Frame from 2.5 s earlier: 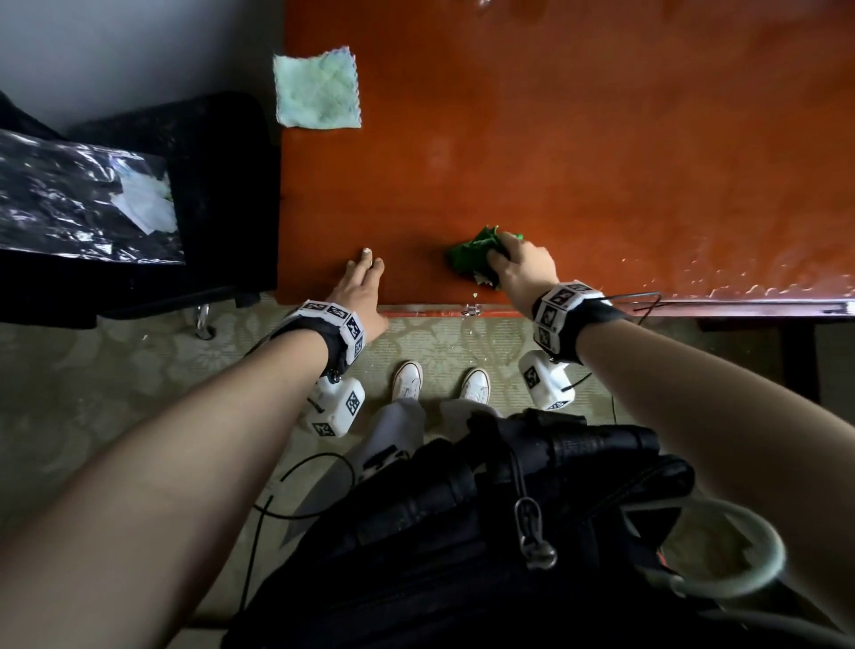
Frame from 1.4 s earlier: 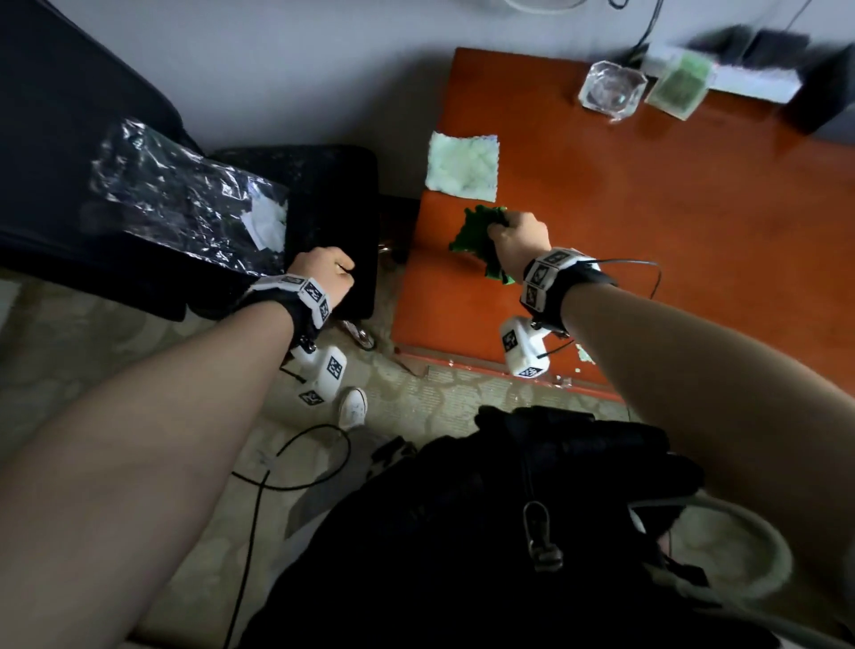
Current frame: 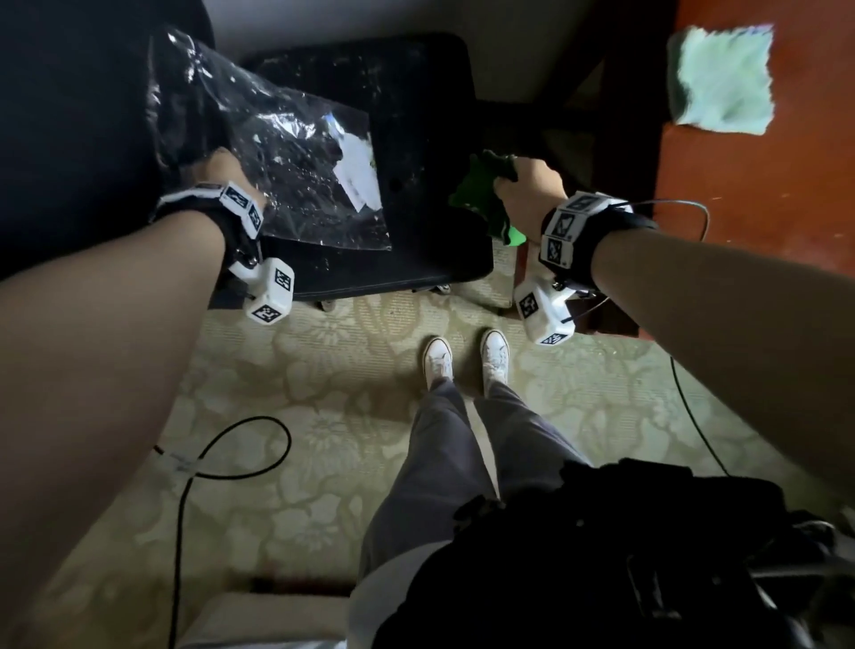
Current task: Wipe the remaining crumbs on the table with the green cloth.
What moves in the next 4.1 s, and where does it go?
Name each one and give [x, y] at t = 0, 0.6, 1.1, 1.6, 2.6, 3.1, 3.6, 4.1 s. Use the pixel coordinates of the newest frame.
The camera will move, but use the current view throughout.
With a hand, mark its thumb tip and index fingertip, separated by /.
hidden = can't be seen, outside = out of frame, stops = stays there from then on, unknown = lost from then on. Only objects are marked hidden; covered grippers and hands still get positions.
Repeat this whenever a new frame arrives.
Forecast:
dark green cloth: [485, 194] [675, 269] outside outside outside outside outside outside
clear plastic bag with white scraps: hidden [322, 216] [462, 367] [637, 405] [675, 341] [700, 342] [698, 340] [682, 336]
right hand: [504, 179]/[498, 176] [712, 264]/[693, 258] outside outside outside outside outside outside

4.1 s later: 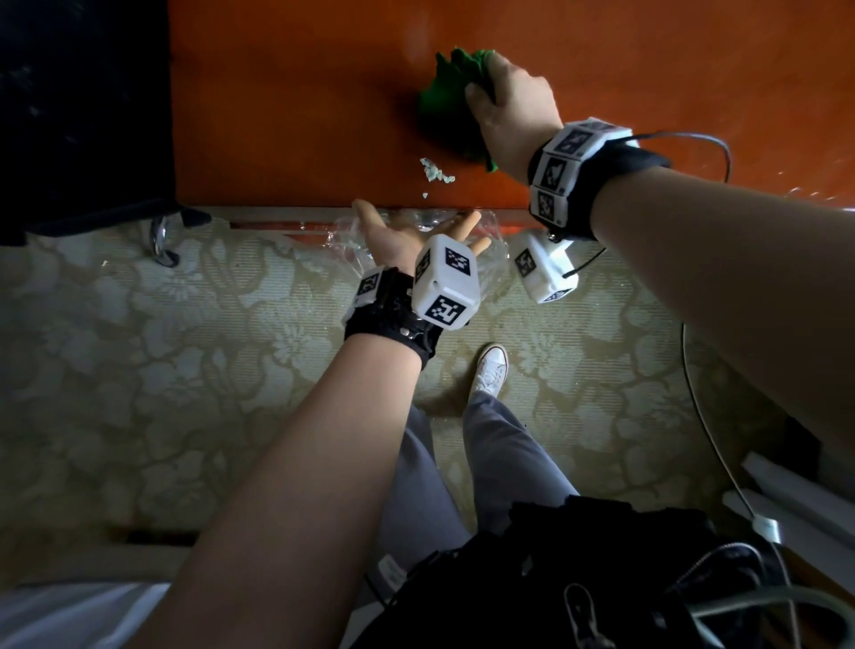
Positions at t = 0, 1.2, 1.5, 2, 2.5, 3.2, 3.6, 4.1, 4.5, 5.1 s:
dark green cloth: [454, 102] [425, 175] [555, 74] [580, 122] [524, 187] [271, 185] outside outside outside outside
clear plastic bag with white scraps: [407, 241] [390, 251] [371, 249] [418, 249] [473, 284] [39, 453] outside outside outside outside
left hand: [364, 202]/[414, 217] [359, 210]/[415, 203] [439, 170]/[447, 208] [479, 217]/[491, 217] [456, 275]/[466, 276] [148, 310]/[168, 297] outside outside outside outside
right hand: [476, 79]/[476, 82] [443, 152]/[447, 159] [598, 43]/[596, 36] [595, 122]/[601, 107] [548, 172]/[539, 172] [253, 160]/[279, 149] outside outside outside outside

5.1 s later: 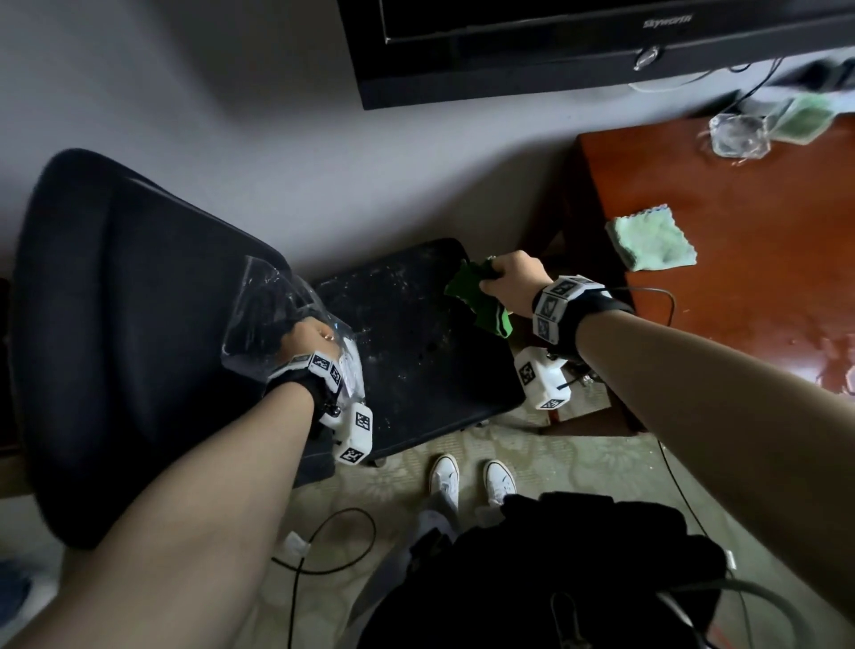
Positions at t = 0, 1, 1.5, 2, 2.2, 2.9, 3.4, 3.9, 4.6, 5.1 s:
dark green cloth: [477, 293] [629, 289] outside outside outside outside outside outside outside outside
clear plastic bag with white scraps: [287, 332] [297, 357] stops
left hand: [323, 341]/[338, 340] [640, 229]/[602, 270] outside outside outside outside outside outside outside outside
right hand: [484, 285]/[482, 284] [642, 282]/[644, 288] outside outside outside outside outside outside outside outside

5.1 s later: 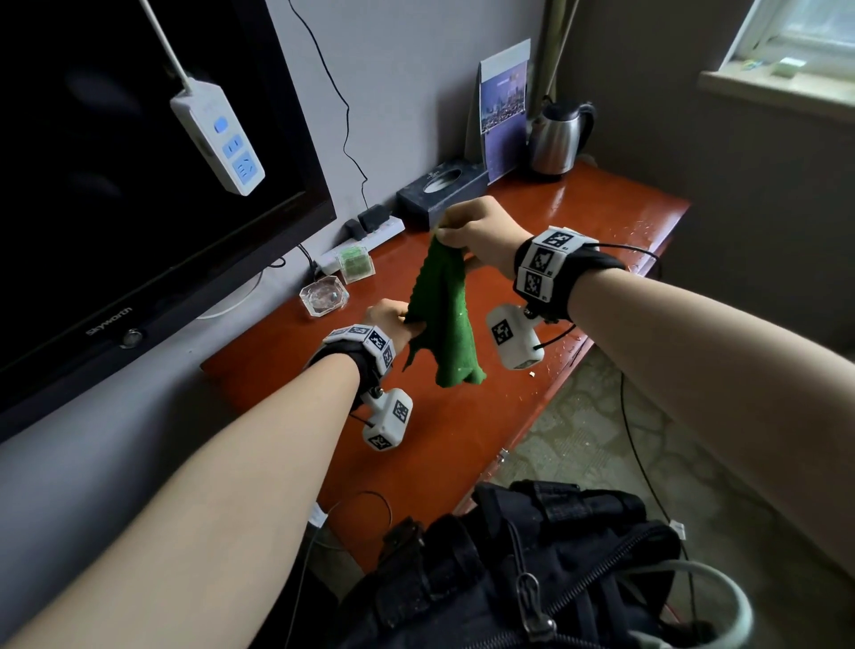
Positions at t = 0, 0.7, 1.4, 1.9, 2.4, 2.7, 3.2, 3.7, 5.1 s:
dark green cloth: [444, 314] [428, 308] [421, 323] [423, 403] [426, 396] [426, 382] [426, 388] [429, 392] [416, 370]
small white crumbs: [461, 368] [413, 329] [430, 354] [441, 372] [441, 372] hidden hidden hidden [408, 365]
left hand: [425, 327]/[417, 333] [363, 286]/[366, 283] [358, 346]/[357, 342] [372, 464]/[375, 463] [370, 402]/[374, 402] [355, 380]/[362, 373] [380, 399]/[367, 389] [384, 385]/[384, 379] [394, 376]/[387, 377]
right hand: [445, 238]/[440, 243] [498, 247]/[495, 249] [488, 296]/[484, 294] [500, 422]/[497, 424] [493, 377]/[491, 382] [482, 348]/[474, 348] [456, 368]/[454, 351] [465, 371]/[465, 365] [438, 345]/[399, 336]

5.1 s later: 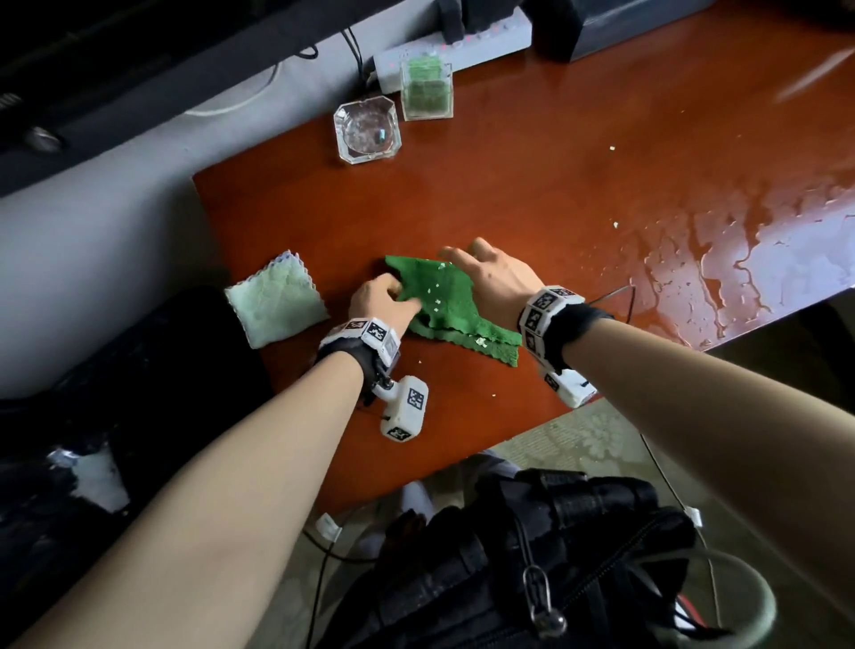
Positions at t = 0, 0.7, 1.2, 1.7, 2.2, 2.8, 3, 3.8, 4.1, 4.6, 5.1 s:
dark green cloth: [445, 308] [491, 313] [496, 291] [466, 253] [469, 290] [738, 106] [696, 103] [628, 280] [628, 330] [514, 388] [455, 307]
left hand: [414, 303]/[405, 299] [414, 308]/[424, 286] [389, 343]/[380, 293] [372, 340]/[383, 293] [371, 317]/[388, 297] [491, 273]/[494, 222] [494, 277]/[494, 224] [501, 323]/[509, 270] [488, 350]/[503, 311] [358, 422]/[354, 371] [358, 434]/[358, 379]
right hand: [489, 286]/[441, 251] [509, 315]/[510, 298] [490, 314]/[500, 293] [458, 276]/[465, 259] [483, 279]/[482, 274] [759, 85]/[764, 89] [704, 108]/[712, 93] [639, 318]/[624, 298] [627, 367]/[621, 342] [500, 407]/[505, 383] [448, 327]/[453, 303]

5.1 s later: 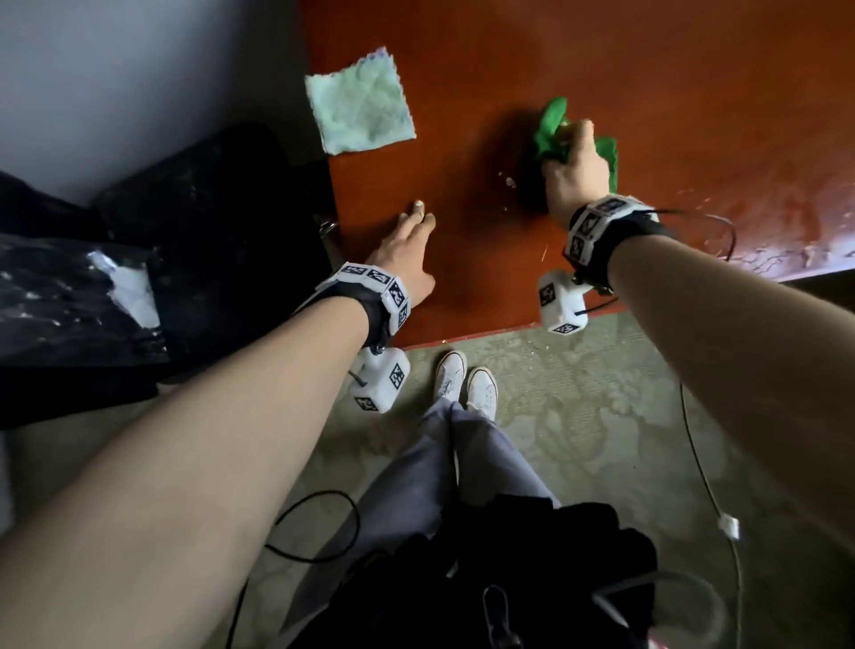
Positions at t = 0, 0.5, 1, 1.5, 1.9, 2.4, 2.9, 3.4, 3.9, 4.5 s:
dark green cloth: [565, 147] [509, 252] [444, 344] [427, 393] [489, 414] [688, 442] outside outside outside outside
small white crumbs: [509, 181] hidden hidden hidden [467, 412] [664, 403] outside outside outside outside
left hand: [418, 274]/[430, 214] [421, 297]/[432, 238] [392, 334]/[409, 288] [381, 382]/[416, 373] [439, 371]/[446, 368] [671, 375]/[675, 384] outside outside outside outside
right hand: [552, 168]/[561, 146] [516, 296]/[501, 270] [447, 381]/[438, 358] [469, 404]/[446, 375] [546, 407]/[529, 408] [780, 422]/[775, 435] outside outside outside outside

